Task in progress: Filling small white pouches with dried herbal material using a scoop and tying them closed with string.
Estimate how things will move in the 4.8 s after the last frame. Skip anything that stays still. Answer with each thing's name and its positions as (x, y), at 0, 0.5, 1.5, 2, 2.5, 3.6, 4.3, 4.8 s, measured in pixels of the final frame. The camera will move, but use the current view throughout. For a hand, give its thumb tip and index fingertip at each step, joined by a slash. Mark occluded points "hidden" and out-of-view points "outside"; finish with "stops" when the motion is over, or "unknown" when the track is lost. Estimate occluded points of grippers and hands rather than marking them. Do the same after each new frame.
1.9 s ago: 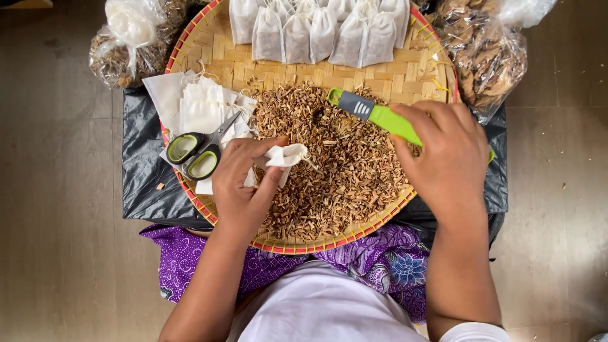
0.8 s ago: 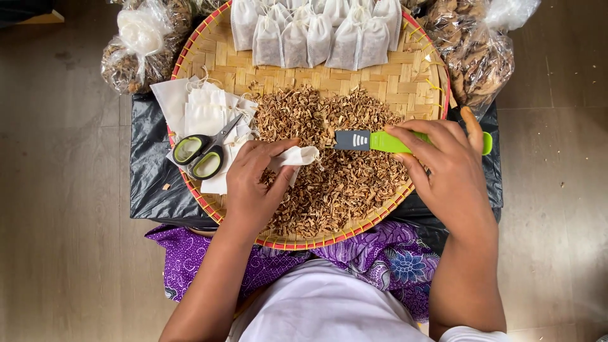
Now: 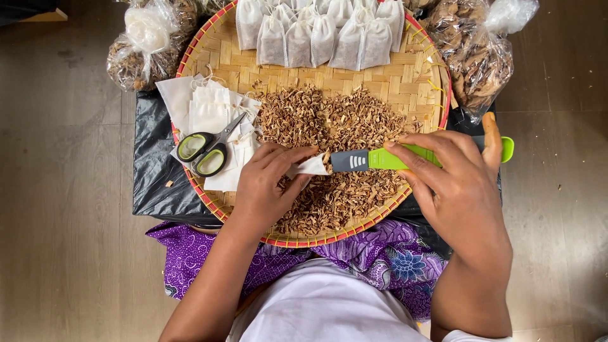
green and gray measuring scoop: (407, 157) (414, 159) (420, 170) (428, 171) (431, 164) (377, 139) stops
small white drawstring pouch: (310, 166) (304, 167) (303, 165) (301, 164) (301, 165) (323, 173) stops
left hand: (306, 178)/(313, 148) (306, 180)/(312, 146) (305, 179)/(308, 146) (305, 177)/(305, 144) (304, 176)/(304, 144) (313, 180)/(309, 164) (311, 172)/(309, 170) (308, 171)/(307, 169)
right hand: (402, 172)/(388, 145) (400, 159)/(387, 154) (398, 163)/(388, 169) (400, 162)/(391, 167) (405, 154)/(399, 160) (340, 169)/(341, 166) (338, 170)/(342, 170) (350, 170)/(345, 164)

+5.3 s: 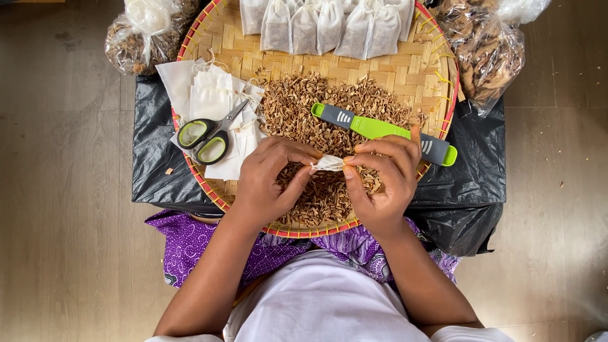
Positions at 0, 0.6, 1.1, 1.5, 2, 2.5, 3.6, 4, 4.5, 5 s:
green and gray measuring scoop: (383, 132) (383, 132) (383, 132) (383, 132) (383, 132) (383, 132) (383, 132) (385, 133) (386, 158) (435, 146)
small white drawstring pouch: (329, 163) (331, 161) (330, 164) (331, 164) (331, 164) (329, 164) (331, 173) (308, 153) (294, 143) (299, 145)
left hand: (313, 166)/(311, 164) (312, 162)/(309, 161) (313, 165)/(310, 162) (313, 165)/(310, 163) (313, 165)/(310, 162) (312, 165)/(311, 163) (319, 177)/(317, 175) (295, 159)/(294, 157) (289, 153)/(278, 151) (294, 153)/(284, 152)
right hand: (346, 166)/(346, 163) (411, 165)/(410, 162) (350, 170)/(345, 166) (349, 168)/(349, 164) (366, 166)/(365, 165) (344, 172)/(345, 172) (339, 168)/(340, 168) (361, 147)/(373, 115) (379, 170)/(367, 145) (427, 156)/(426, 125)

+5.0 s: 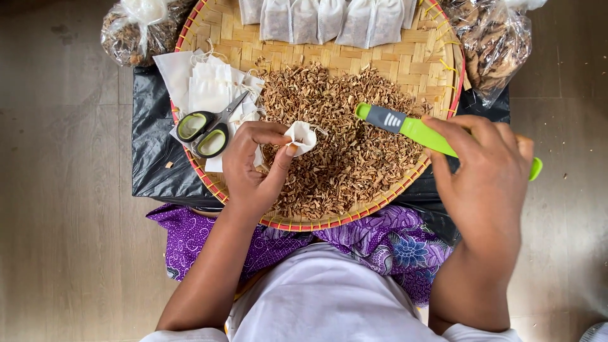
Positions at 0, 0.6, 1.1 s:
green and gray measuring scoop: (439, 139) (434, 122) (402, 137)
right hand: (431, 149)/(430, 117) (438, 131)/(420, 103) (407, 156)/(388, 126)

